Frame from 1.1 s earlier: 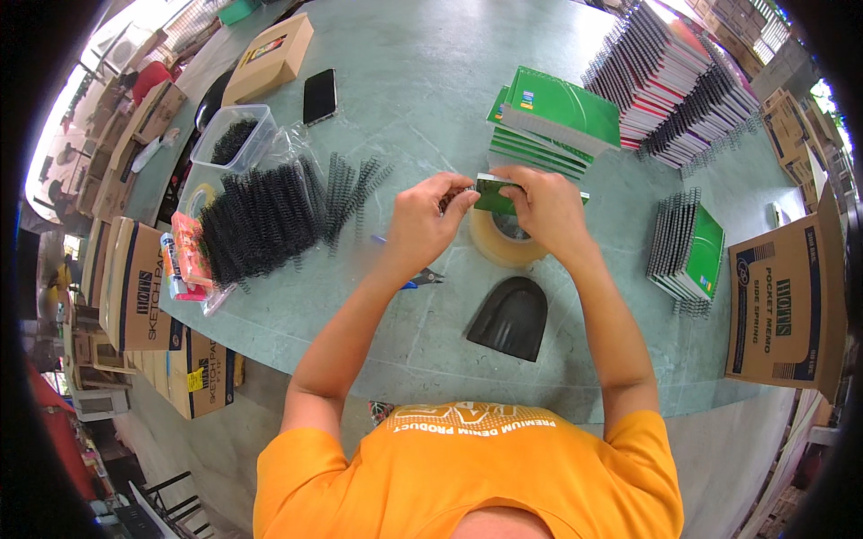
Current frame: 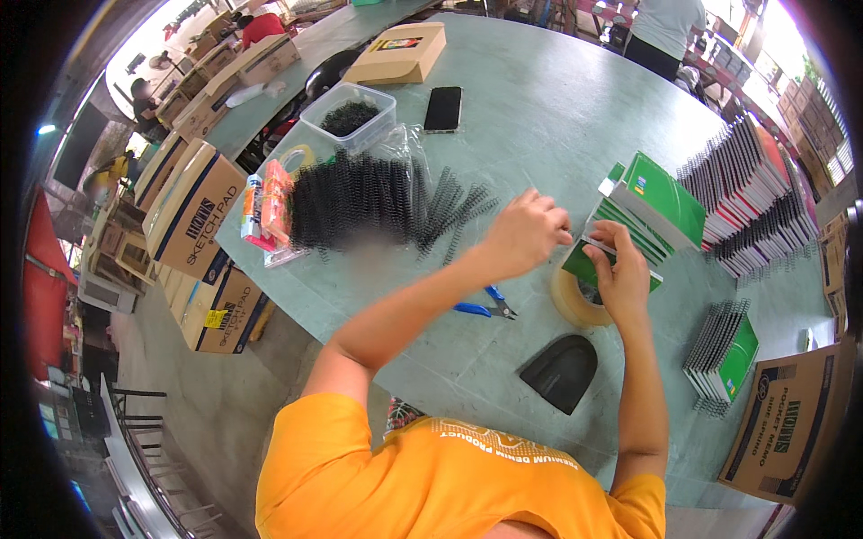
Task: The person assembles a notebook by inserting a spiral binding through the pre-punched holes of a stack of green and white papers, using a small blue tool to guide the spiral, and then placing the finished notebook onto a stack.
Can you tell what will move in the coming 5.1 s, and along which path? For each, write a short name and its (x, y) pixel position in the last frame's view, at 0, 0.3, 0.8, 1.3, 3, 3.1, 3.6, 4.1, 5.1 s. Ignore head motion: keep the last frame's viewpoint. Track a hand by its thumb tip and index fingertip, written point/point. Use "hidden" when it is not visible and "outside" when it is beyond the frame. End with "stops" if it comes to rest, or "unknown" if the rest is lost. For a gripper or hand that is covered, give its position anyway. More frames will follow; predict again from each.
green-covered punched notebook: (604, 267) (593, 261) (614, 274) (614, 279) (613, 263) (610, 261) (609, 260) (603, 263) (618, 276)
black spiral binding coil: (543, 208) (538, 197) (537, 216) hidden (552, 220) (559, 214) (591, 239) (556, 226) (561, 219)
black rounded rubber pad: (561, 372) (566, 379) (569, 279) (579, 270) (538, 350) (538, 350) (538, 350) (538, 350) (603, 286)
left hand: (569, 249)/(563, 231) (567, 358)/(589, 326) (562, 250)/(588, 227) (567, 249)/(586, 226) unknown
right hand: (591, 245)/(596, 237) (605, 259)/(610, 243) (617, 284)/(617, 266) (616, 287)/(617, 271) (629, 284)/(631, 262) (625, 277)/(622, 252) (605, 256)/(611, 245) (605, 261)/(607, 244) (620, 276)/(626, 262)

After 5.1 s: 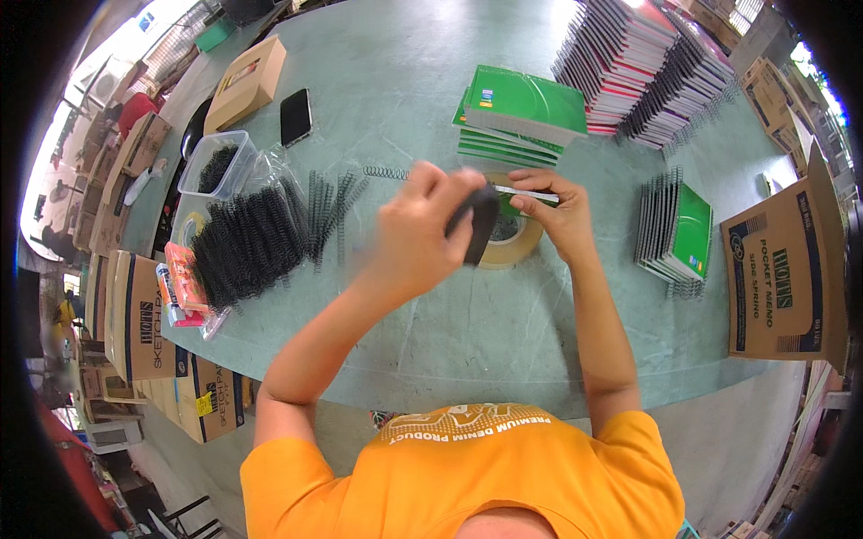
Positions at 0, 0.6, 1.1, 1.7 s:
green-covered punched notebook: (510, 201) (514, 202) (532, 201) (523, 205)
black spiral binding coil: (405, 175) (417, 175) (426, 175) (458, 181)
black rounded rubber pad: (475, 224) (479, 179) (507, 233) (483, 307)
left hand: (457, 209)/(466, 178) (474, 180)/(478, 149) (496, 202)/(504, 178) (525, 199)/(526, 185)
right hand: (511, 200)/(512, 182) (509, 213)/(503, 193) (513, 213)/(497, 189) (521, 210)/(515, 206)

